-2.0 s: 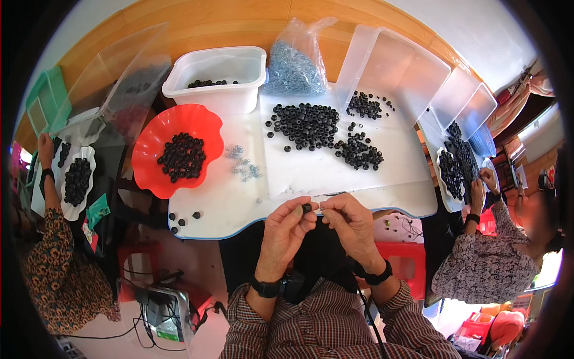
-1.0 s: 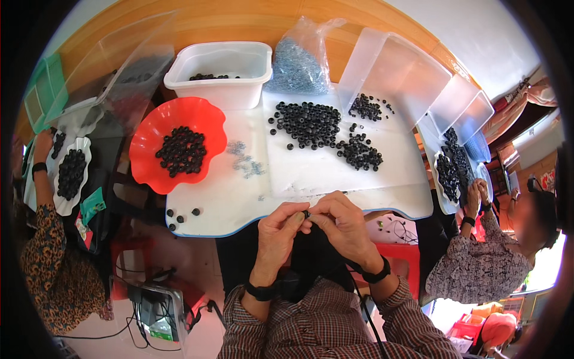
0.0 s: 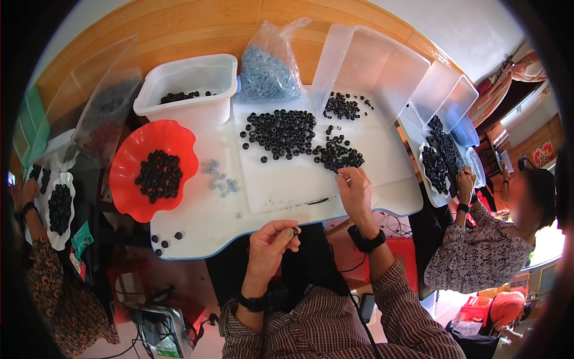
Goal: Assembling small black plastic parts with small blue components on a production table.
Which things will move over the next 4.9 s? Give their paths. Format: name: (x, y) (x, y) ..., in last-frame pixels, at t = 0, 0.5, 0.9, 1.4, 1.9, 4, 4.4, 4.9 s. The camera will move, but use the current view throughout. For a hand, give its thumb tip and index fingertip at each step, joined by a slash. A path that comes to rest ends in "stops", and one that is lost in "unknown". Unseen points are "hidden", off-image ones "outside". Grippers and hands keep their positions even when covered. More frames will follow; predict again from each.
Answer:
black round plastic cap: (296, 231) (296, 229) (293, 224) (292, 224) (290, 225) (283, 231) (277, 231) hidden
small black plastic insert: hidden (337, 169) (308, 205) (295, 222) (294, 219) hidden hidden hidden
left hand: (289, 231)/(294, 223) (288, 230)/(294, 222) (286, 226)/(292, 215) (284, 225)/(290, 214) (282, 226)/(289, 216) (278, 230)/(285, 221) (270, 229)/(279, 221) (176, 194)/(184, 188)
right hand: (340, 177)/(341, 174) (338, 173)/(341, 171) (313, 208)/(314, 206) (300, 221)/(297, 213) (299, 222)/(298, 215) (297, 235)/(294, 228) (298, 235)/(295, 229) (312, 218)/(309, 213)

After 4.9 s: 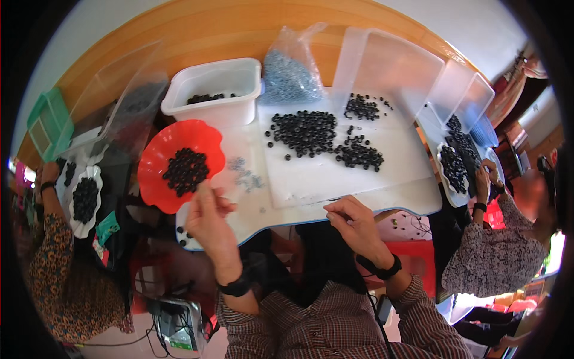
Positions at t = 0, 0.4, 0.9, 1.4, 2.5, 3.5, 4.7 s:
left hand: (203, 187)/(211, 183) (190, 183)/(194, 178) (272, 206)/(275, 199) (290, 209)/(292, 202) (289, 210)/(292, 203) unknown
right hand: (332, 214)/(330, 209) (360, 172)/(360, 159) (346, 170)/(347, 156) (323, 168)/(321, 155) (334, 155)/(335, 153) (335, 162)/(335, 159) (316, 214)/(313, 213)

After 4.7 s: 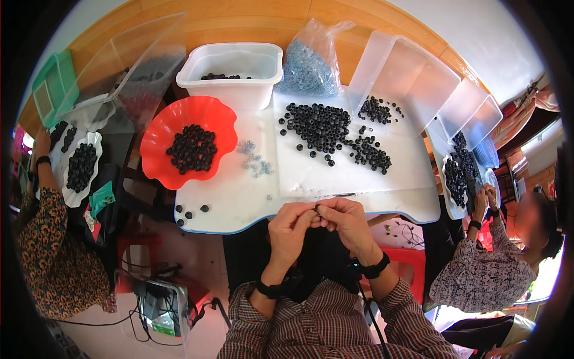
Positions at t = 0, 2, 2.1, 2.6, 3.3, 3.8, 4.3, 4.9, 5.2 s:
black round plastic cap: (317, 209) hidden hidden hidden (274, 212) (280, 214) (286, 216) stops
small translucent blue component: hidden hidden hidden (272, 175) (281, 194) (282, 215) hidden hidden hidden
left hand: (310, 213)/(312, 203) (280, 218)/(287, 211) (280, 218)/(287, 211) (280, 218)/(287, 211) (265, 212)/(274, 204) (271, 211)/(279, 206) (280, 214)/(287, 210) stops
right hand: (322, 208)/(318, 206) (280, 175)/(280, 170) (280, 174)/(280, 170) (278, 178)/(278, 174) (289, 196)/(288, 193) (291, 217)/(290, 211) (294, 216)/(295, 211) (310, 213)/(294, 209) (308, 218)/(299, 210)

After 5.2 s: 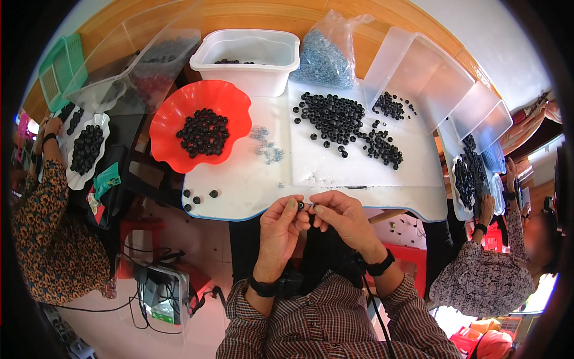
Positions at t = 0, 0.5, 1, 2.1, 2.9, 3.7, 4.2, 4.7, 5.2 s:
black round plastic cap: (300, 206) (309, 208) (310, 209) (303, 207) (303, 209) hidden hidden (307, 218) hidden
left hand: (290, 202)/(301, 197) (300, 204)/(308, 199) (302, 206)/(309, 198) (292, 203)/(303, 198) (290, 203)/(304, 199) (301, 213)/(304, 204) (309, 217)/(313, 211) (303, 212)/(312, 209) (256, 172)/(266, 170)
right hand: (320, 208)/(311, 199) (321, 208)/(315, 196) (320, 205)/(316, 194) (316, 209)/(317, 203) (314, 210)/(315, 203) (315, 221)/(315, 213) (318, 226)/(322, 221) stops

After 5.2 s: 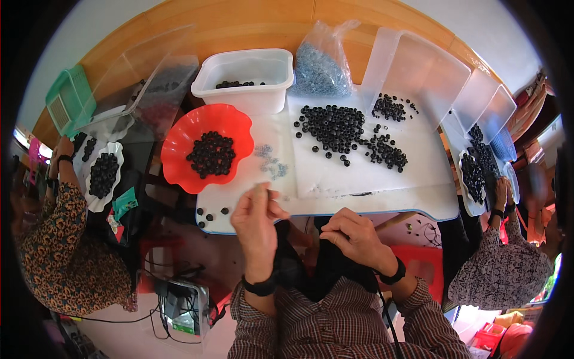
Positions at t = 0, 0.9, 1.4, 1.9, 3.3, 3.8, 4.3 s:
black round plastic cap: (347, 163) (347, 163) (345, 163) (337, 194) (347, 236) (336, 248) (317, 227)
small translucent blue component: (286, 197) (286, 197) (286, 197) (286, 197) (286, 197) (286, 196) (300, 184)
left hand: (259, 188)/(269, 185) (239, 174)/(240, 165) (317, 200)/(320, 195) (326, 202)/(329, 193) (341, 233)/(350, 228) (335, 247)/(345, 240) (313, 222)/(321, 216)
right hand: (325, 235)/(328, 230) (358, 181)/(359, 178) (346, 170)/(348, 165) (340, 199)/(342, 192) (321, 195)/(319, 191) (293, 197)/(292, 193) (307, 187)/(309, 185)

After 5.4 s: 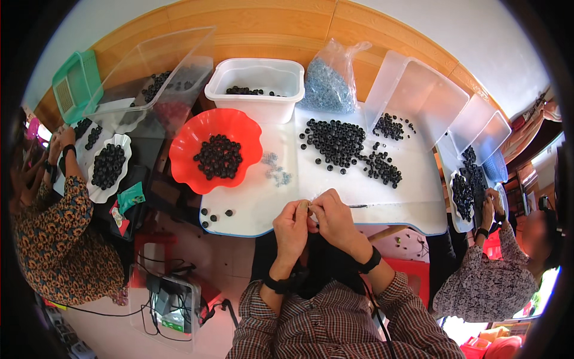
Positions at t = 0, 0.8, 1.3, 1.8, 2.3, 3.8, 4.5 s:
black round plastic cap: hidden hidden (321, 199) (330, 206) hidden (339, 222) (343, 226)
small black plastic insert: hidden hidden hidden hidden hidden (359, 177) (359, 191)
left hand: (305, 203)/(310, 205) (308, 189)/(310, 193) (314, 196)/(323, 190) (323, 202)/(331, 198) (335, 220)/(341, 217) (332, 219)/(340, 216) (337, 222)/(345, 218)
right hand: (314, 209)/(318, 206) (330, 200)/(333, 198) (339, 202)/(339, 201) (343, 209)/(343, 208) (349, 223)/(353, 222) (366, 180)/(366, 178) (364, 195)/(364, 191)

